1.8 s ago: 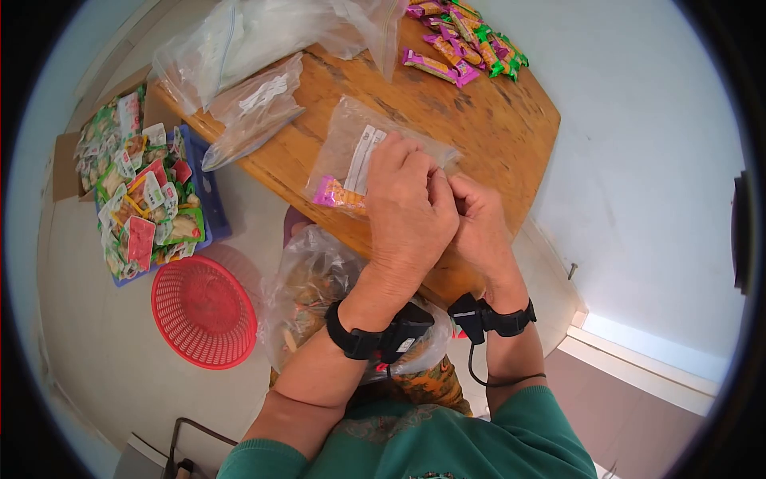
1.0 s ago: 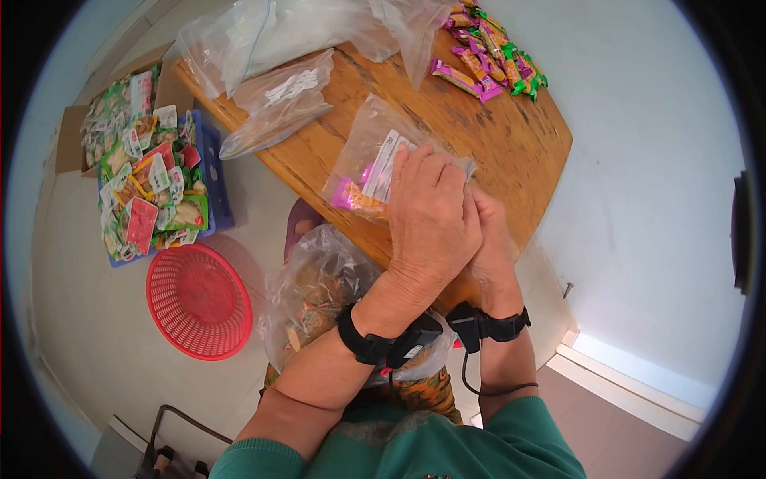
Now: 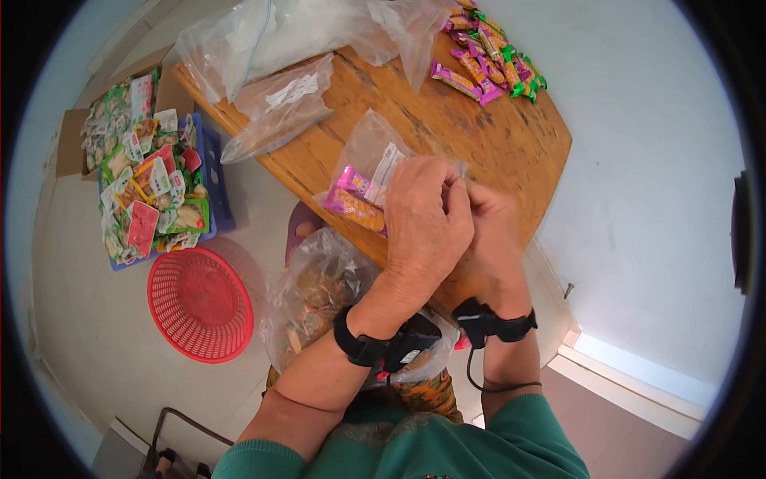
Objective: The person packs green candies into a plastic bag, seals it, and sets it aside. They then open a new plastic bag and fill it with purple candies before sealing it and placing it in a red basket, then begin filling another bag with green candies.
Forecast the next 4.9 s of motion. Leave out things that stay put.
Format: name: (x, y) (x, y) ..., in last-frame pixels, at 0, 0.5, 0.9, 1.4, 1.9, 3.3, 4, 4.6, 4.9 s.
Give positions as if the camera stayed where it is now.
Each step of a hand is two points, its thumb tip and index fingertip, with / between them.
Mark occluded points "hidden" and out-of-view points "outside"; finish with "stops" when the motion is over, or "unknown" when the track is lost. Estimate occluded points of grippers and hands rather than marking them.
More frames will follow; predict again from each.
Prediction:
purple wrapped candy: (456, 81) (457, 80) (497, 129) (484, 214) hidden (372, 169) stops
right hand: (442, 199)/(437, 194) (469, 98)/(474, 76) (517, 141)/(507, 136) (510, 209)/(492, 207) (471, 182)/(458, 185) (444, 192)/(438, 189) (430, 197)/(432, 198) (491, 87)/(504, 79) (483, 97)/(493, 93)

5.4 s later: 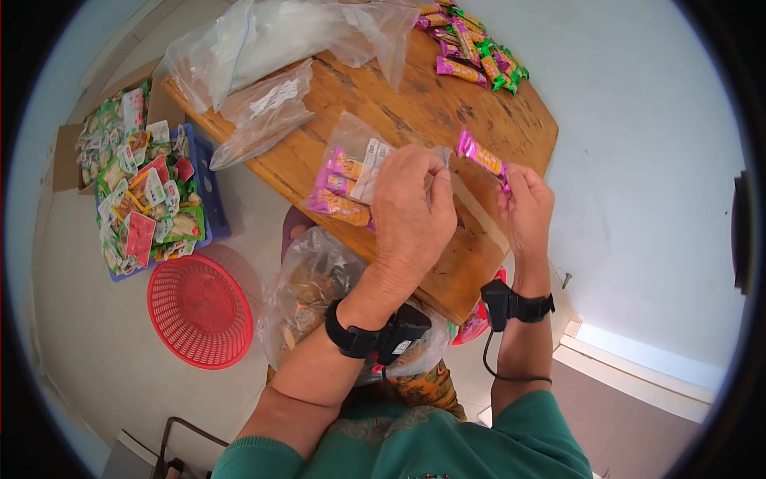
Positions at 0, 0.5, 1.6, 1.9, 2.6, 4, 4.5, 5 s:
clear zip bag with white label: (361, 168) (363, 169) (367, 169) (368, 167) (397, 174) (376, 174) (376, 172) (374, 167)
purple wrapped candy: (485, 158) (465, 189) (451, 169) (447, 164) (435, 161) (397, 150) (391, 143) (373, 141)
left hand: (437, 173)/(434, 169) (439, 176)/(437, 173) (449, 179)/(448, 170) (441, 171)/(442, 156) (395, 172)/(402, 161) (456, 188)/(458, 184) (453, 187)/(456, 179) (445, 182)/(447, 174)
right hand: (511, 166)/(499, 169) (489, 188)/(475, 191) (459, 162)/(446, 157) (471, 166)/(457, 165) (475, 172)/(461, 168) (442, 180)/(441, 172) (439, 180)/(435, 180) (425, 186)/(424, 190)

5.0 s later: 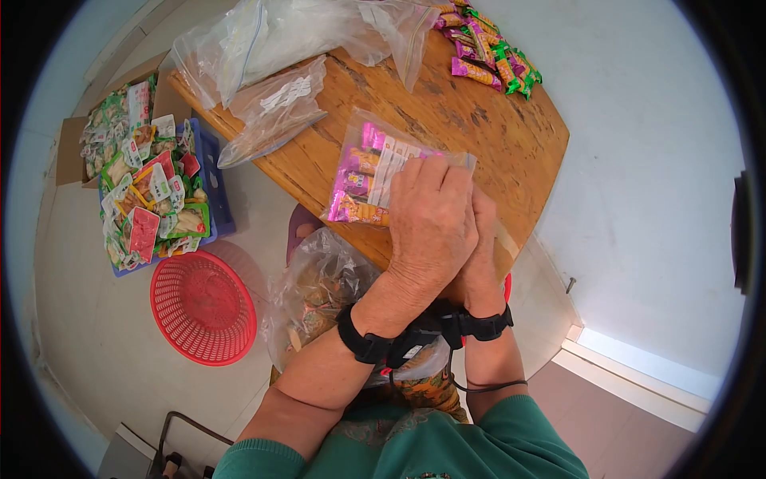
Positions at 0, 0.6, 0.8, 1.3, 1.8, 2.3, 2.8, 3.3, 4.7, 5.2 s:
clear zip bag with white label: (388, 170) (386, 169) (385, 169) (389, 171) (396, 173) (401, 173) (402, 172) (400, 172) (375, 203) (377, 202)
purple wrapped candy: (476, 73) (476, 73) (476, 73) (480, 84) (516, 172) (482, 209) (413, 208) (365, 208) hidden hidden
left hand: (460, 188)/(463, 180) (456, 186)/(455, 175) (455, 195)/(455, 182) (431, 212)/(433, 204) (449, 208)/(453, 205) (461, 200)/(462, 204) (471, 209)/(474, 207) (470, 206)/(474, 204) (454, 188)/(454, 187) (454, 189)/(451, 188)
right hand: (439, 191)/(437, 195) (489, 166)/(482, 159) (507, 106)/(504, 91) (494, 102)/(494, 85) (534, 184)/(518, 171) (503, 206)/(483, 202) (472, 212)/(460, 200) (451, 207)/(446, 204) (440, 214)/(433, 192) (475, 156)/(470, 150)

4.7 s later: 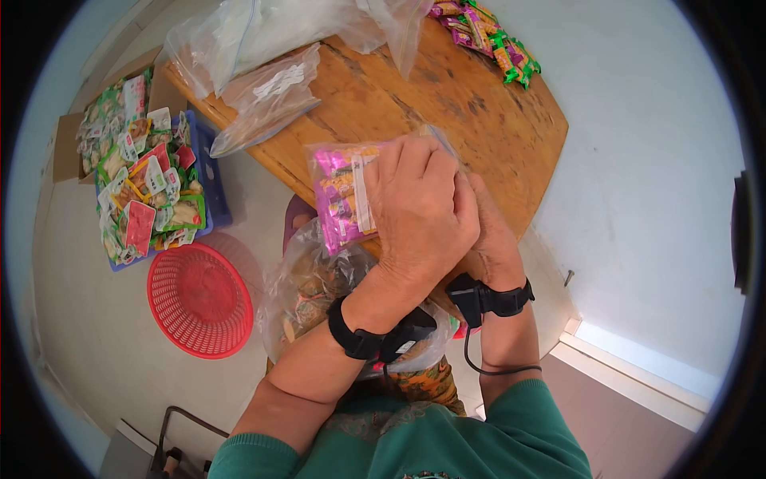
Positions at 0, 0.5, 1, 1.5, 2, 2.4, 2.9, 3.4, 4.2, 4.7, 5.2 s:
clear zip bag with white label: (369, 192) (370, 190) (372, 190) (374, 192) (382, 190) (384, 189) (382, 188) (379, 187) (375, 187) (377, 188) (383, 187)
purple wrapped candy: (478, 30) (478, 30) (477, 30) (520, 133) (481, 186) hidden hidden hidden hidden hidden hidden
purple wrapped candy: hidden hidden hidden (474, 41) (474, 41) (474, 41) (474, 41) (474, 41) (456, 47) (527, 121) (486, 170)
left hand: (450, 175)/(450, 175) (450, 177)/(447, 176) (452, 183)/(450, 178) (450, 175)/(451, 173) (464, 183)/(462, 176) (466, 186)/(465, 175) (464, 182)/(463, 177) (462, 182)/(459, 179) (456, 179)/(454, 176) (454, 174)/(453, 169) (466, 181)/(466, 174)
right hand: (435, 203)/(428, 180) (472, 145)/(467, 138) (475, 47)/(482, 25) (550, 144)/(539, 132) (486, 187)/(472, 176) (445, 187)/(437, 184) (437, 189)/(438, 200) (483, 124)/(473, 123) (463, 50)/(461, 37) (546, 131)/(542, 115) (503, 180)/(501, 162)

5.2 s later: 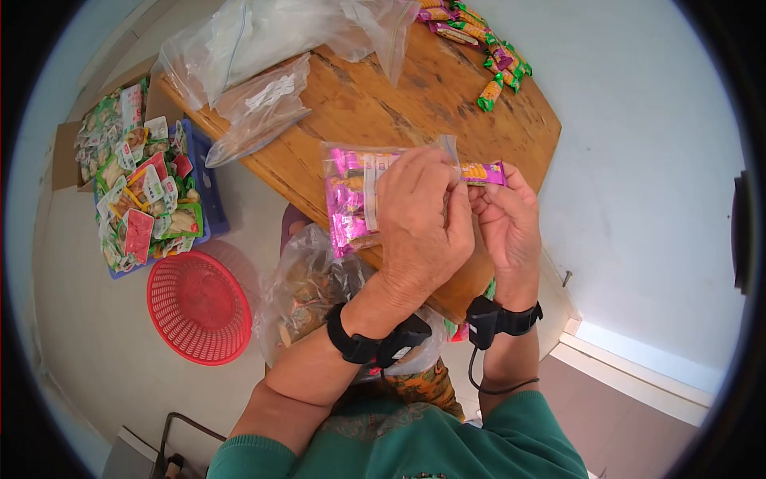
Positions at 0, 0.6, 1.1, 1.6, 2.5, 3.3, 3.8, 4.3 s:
clear zip bag with white label: (372, 193) (378, 191) (378, 191) (377, 192) (379, 191) (393, 203) (466, 243) (471, 239)
purple wrapped candy: (502, 56) (502, 56) (502, 56) (502, 56) (505, 57) (556, 196) (540, 304) (521, 302)
left hand: (454, 185)/(453, 178) (458, 190)/(457, 182) (457, 191)/(456, 185) (457, 189)/(455, 181) (462, 196)/(458, 194) (454, 212)/(461, 206) (456, 277)/(469, 272) (467, 262)/(474, 256)
right hand: (492, 183)/(490, 164) (456, 180)/(461, 154) (446, 187)/(446, 180) (439, 196)/(441, 204) (496, 58)/(508, 61) (559, 211)/(553, 207) (522, 303)/(519, 305) (505, 306)/(501, 312)

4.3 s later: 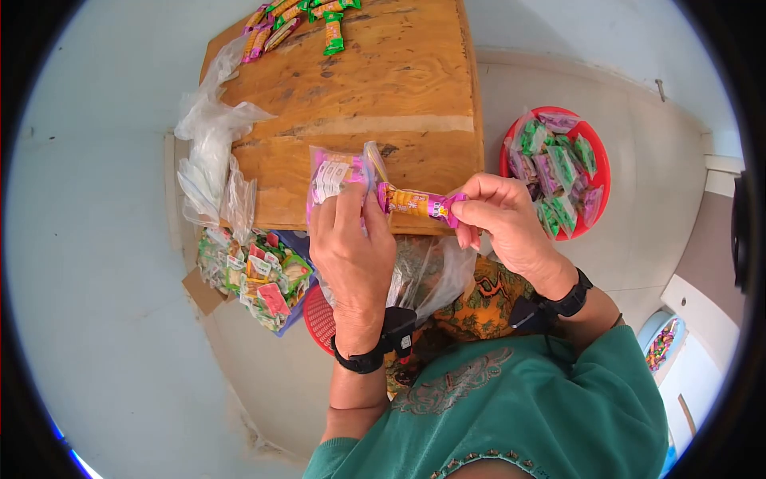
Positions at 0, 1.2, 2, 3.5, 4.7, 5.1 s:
clear zip bag with white label: (343, 182) (342, 179) (359, 183) (352, 197) (456, 412) (473, 434)
purple wrapped candy: (419, 204) (351, 161) (352, 157) hidden hidden hidden
left hand: (365, 197)/(362, 189) (380, 187)/(382, 178) (341, 173)/(342, 144) (383, 259)/(359, 215) (386, 434)/(428, 408) (407, 431)/(444, 414)
right hand: (456, 205)/(456, 214) (377, 154)/(382, 148) (395, 155)/(381, 134) (403, 145)/(394, 136) (528, 377)/(520, 358) (520, 440)/(504, 421)

